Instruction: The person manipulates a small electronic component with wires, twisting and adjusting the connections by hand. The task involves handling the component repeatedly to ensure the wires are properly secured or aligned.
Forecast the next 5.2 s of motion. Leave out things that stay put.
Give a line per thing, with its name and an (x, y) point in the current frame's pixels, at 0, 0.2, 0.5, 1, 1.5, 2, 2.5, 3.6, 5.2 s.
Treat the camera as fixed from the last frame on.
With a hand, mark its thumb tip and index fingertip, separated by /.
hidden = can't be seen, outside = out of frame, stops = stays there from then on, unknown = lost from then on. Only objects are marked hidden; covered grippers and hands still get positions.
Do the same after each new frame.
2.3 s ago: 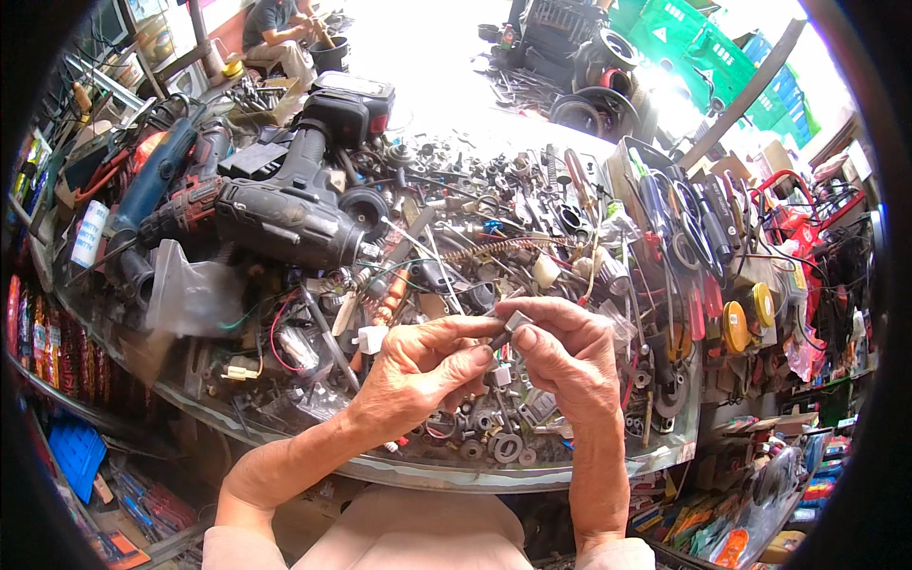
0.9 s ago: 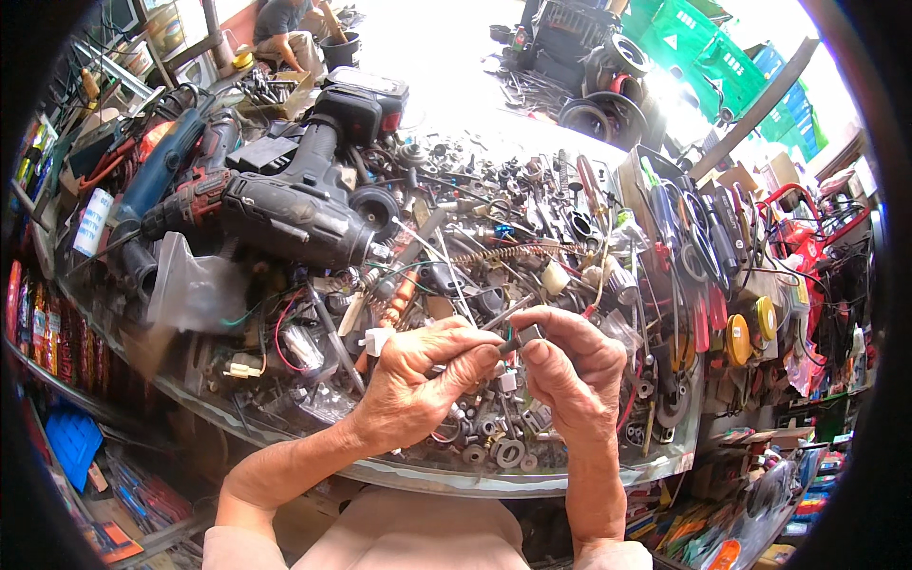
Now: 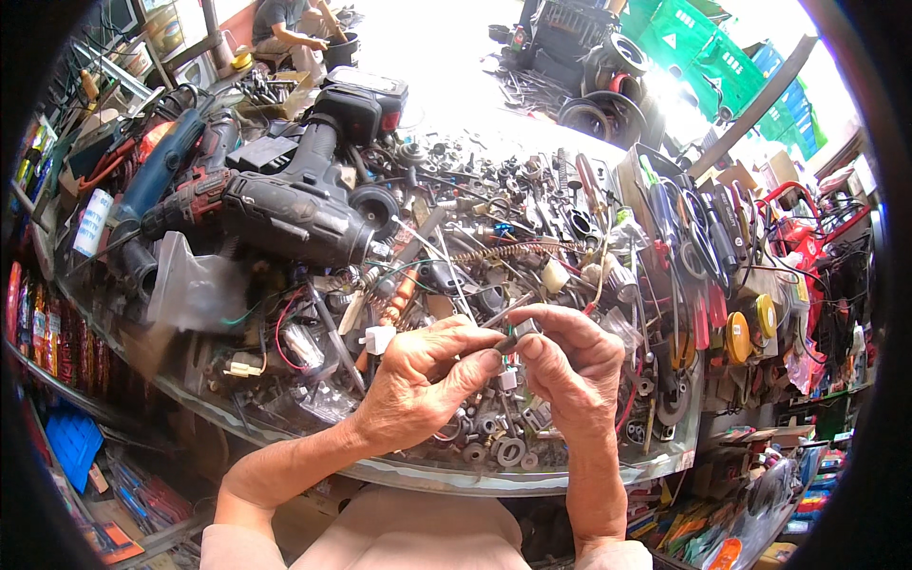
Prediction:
dark metal bolt with silver hex nut: (514, 339) (515, 340) (516, 344) (515, 345) (514, 350) (477, 313) (457, 309) (527, 352) (529, 349)
left hand: (493, 364)/(505, 342) (498, 368)/(508, 342) (500, 373)/(507, 344) (502, 380)/(505, 346) (501, 383)/(505, 349) (482, 349)/(485, 315) (463, 328)/(467, 303) (505, 403)/(522, 371) (506, 401)/(516, 371)
right hand: (520, 344)/(517, 310) (516, 346)/(516, 316) (511, 349)/(517, 320) (517, 350)/(515, 317) (509, 362)/(514, 316) (573, 371)/(530, 335) (521, 366)/(504, 343) (541, 353)/(522, 321) (524, 354)/(525, 315)

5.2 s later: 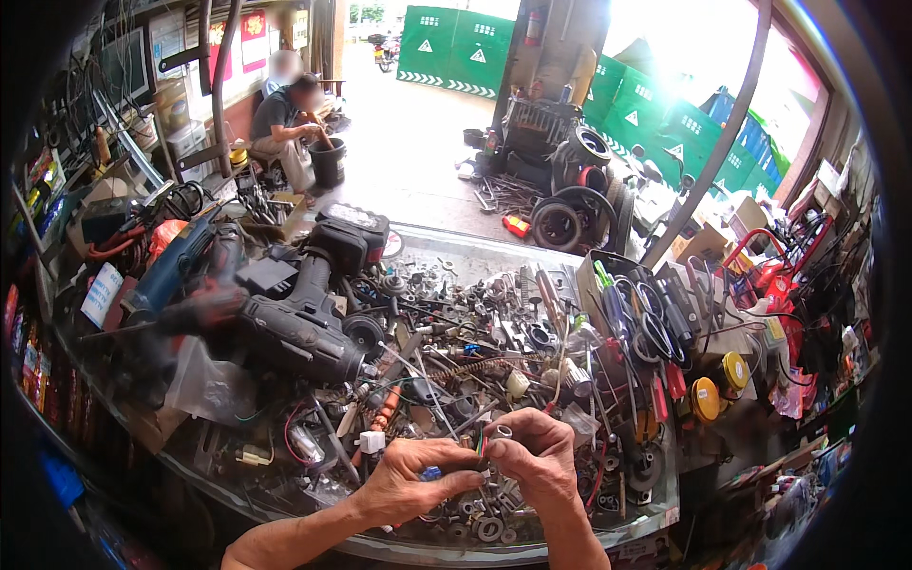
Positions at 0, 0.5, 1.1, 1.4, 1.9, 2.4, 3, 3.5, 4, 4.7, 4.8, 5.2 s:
right hand: (488, 447)/(488, 417) (488, 450)/(497, 432) (488, 469)/(489, 434) (503, 452)/(474, 427) (484, 464)/(485, 431) (481, 461)/(482, 433) (489, 461)/(468, 437) (490, 465)/(476, 439) (486, 461)/(475, 433) stops

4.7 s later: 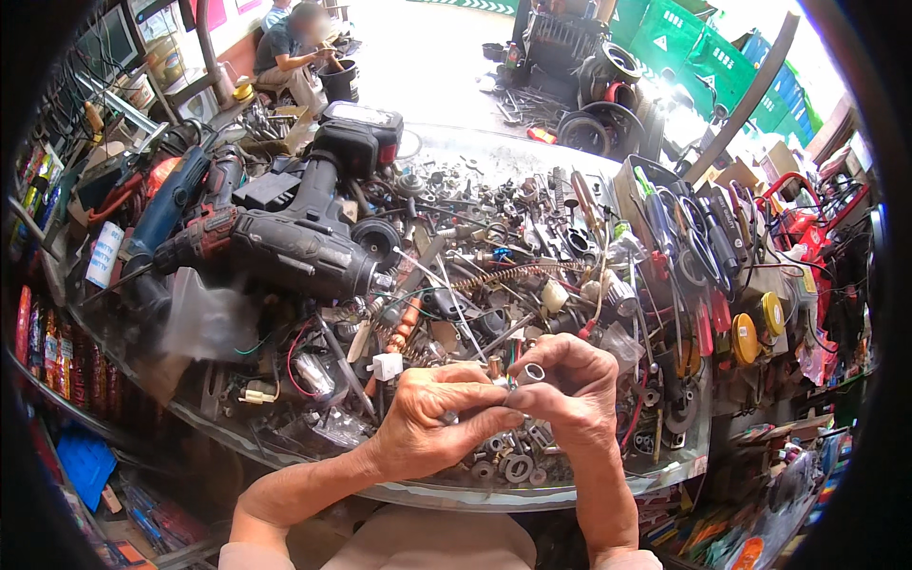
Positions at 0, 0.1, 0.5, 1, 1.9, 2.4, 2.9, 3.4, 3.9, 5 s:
dark metal bolt with silver hex nut: (523, 383) (519, 389) (524, 389) (521, 389) (527, 382) (527, 408) (531, 394) (536, 388) stops
left hand: (513, 422)/(520, 397) (510, 427)/(519, 402) (513, 429)/(522, 404) (514, 429)/(522, 405) (502, 412)/(522, 400) (510, 454)/(545, 453) (515, 443)/(522, 431) (522, 442)/(523, 423) stops
right hand: (513, 389)/(517, 361) (526, 390)/(514, 360) (517, 390)/(512, 363) (516, 391)/(509, 358) (530, 379)/(519, 360) (550, 382)/(511, 374) (539, 372)/(518, 368) (549, 373)/(545, 355) (539, 368)/(541, 359) (560, 362)/(536, 348)

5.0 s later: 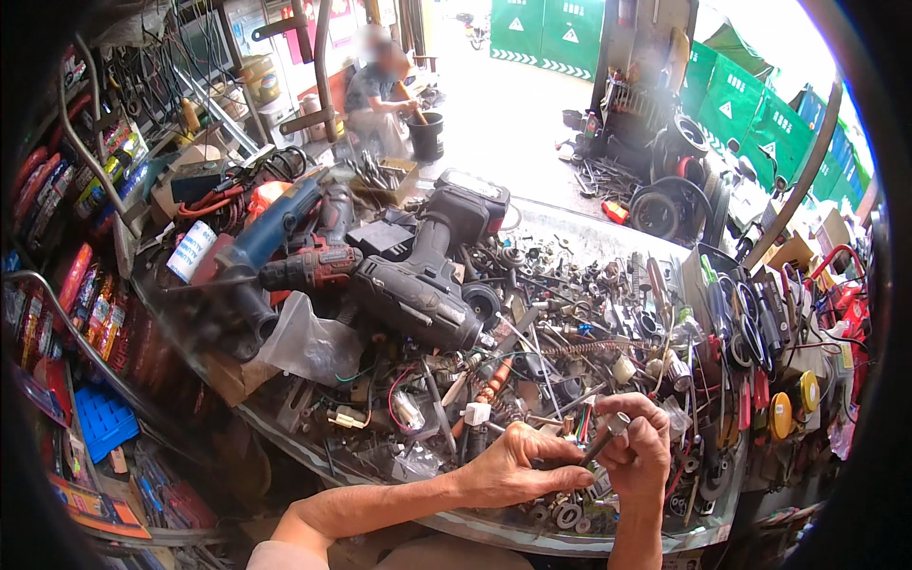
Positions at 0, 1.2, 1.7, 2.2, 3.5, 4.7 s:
left hand: (587, 484)/(589, 471) (583, 467)/(586, 445) (584, 471)/(587, 451) (586, 472)/(588, 453) (586, 466)/(587, 449) (581, 447)/(591, 470)
right hand: (627, 423)/(608, 411) (608, 425)/(603, 412) (605, 427)/(608, 411) (609, 422)/(621, 420) (606, 413)/(620, 420) (602, 445)/(587, 427)

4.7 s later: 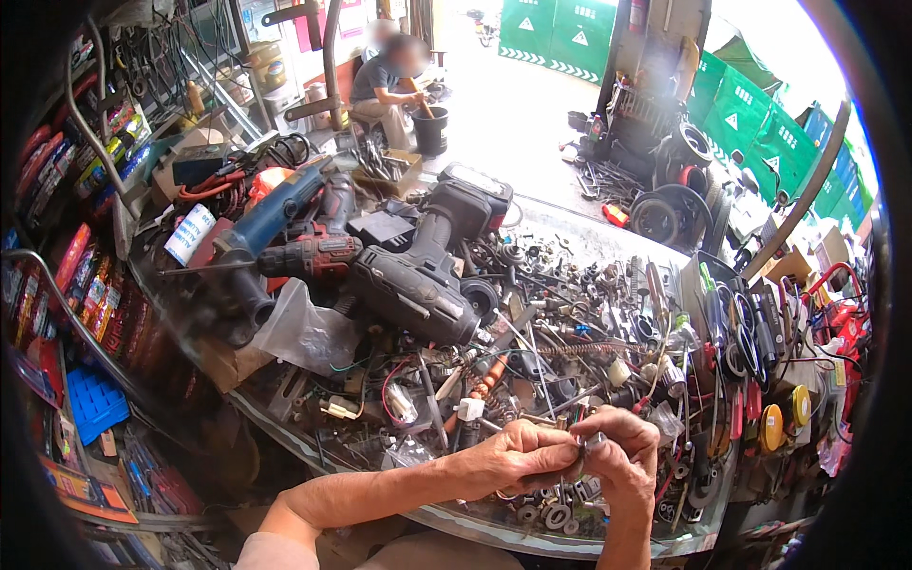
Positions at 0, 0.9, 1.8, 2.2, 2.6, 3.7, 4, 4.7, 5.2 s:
dark metal bolt with silver hex nut: (587, 446) (584, 435) (566, 410) (598, 438) (603, 462) (592, 434) (651, 419) (618, 411) (614, 416)
left hand: (574, 447)/(583, 471) (574, 441)/(574, 462) (555, 416)/(567, 433) (571, 448)/(582, 474) (569, 493)/(591, 509) (572, 459)/(578, 436) (642, 425)/(634, 456) (610, 427)/(609, 424) (607, 427)/(607, 416)
right hand: (595, 446)/(580, 427) (582, 433)/(583, 419) (610, 405)/(587, 383) (624, 423)/(597, 413) (640, 440)/(598, 429) (614, 411)/(608, 404) (680, 397)/(655, 397) (638, 396)/(624, 398) (639, 398)/(625, 401)

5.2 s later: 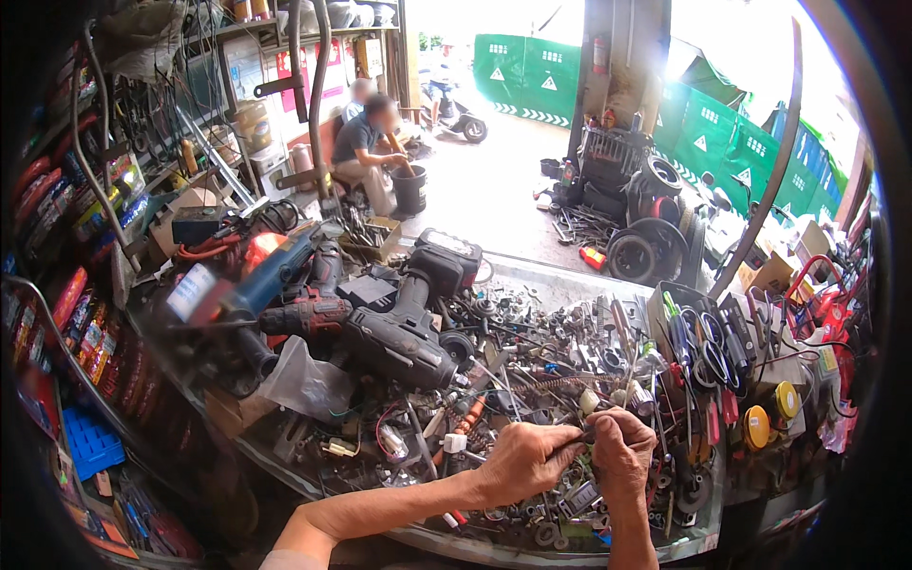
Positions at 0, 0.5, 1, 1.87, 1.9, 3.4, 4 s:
dark metal bolt with silver hex nut: (584, 437) (595, 448) (580, 436) (574, 445) (574, 444) (571, 444) (569, 460)
left hand: (580, 448)/(579, 438) (585, 460)/(594, 473) (574, 453)/(575, 437) (556, 464)/(569, 453) (557, 466)/(567, 452) (554, 464)/(557, 445) (557, 472)/(573, 481)
right hand: (604, 419)/(594, 424) (610, 430)/(591, 438) (591, 425)/(587, 424) (577, 446)/(568, 438) (575, 444)/(568, 436) (565, 446)/(566, 436) (570, 458)/(565, 454)

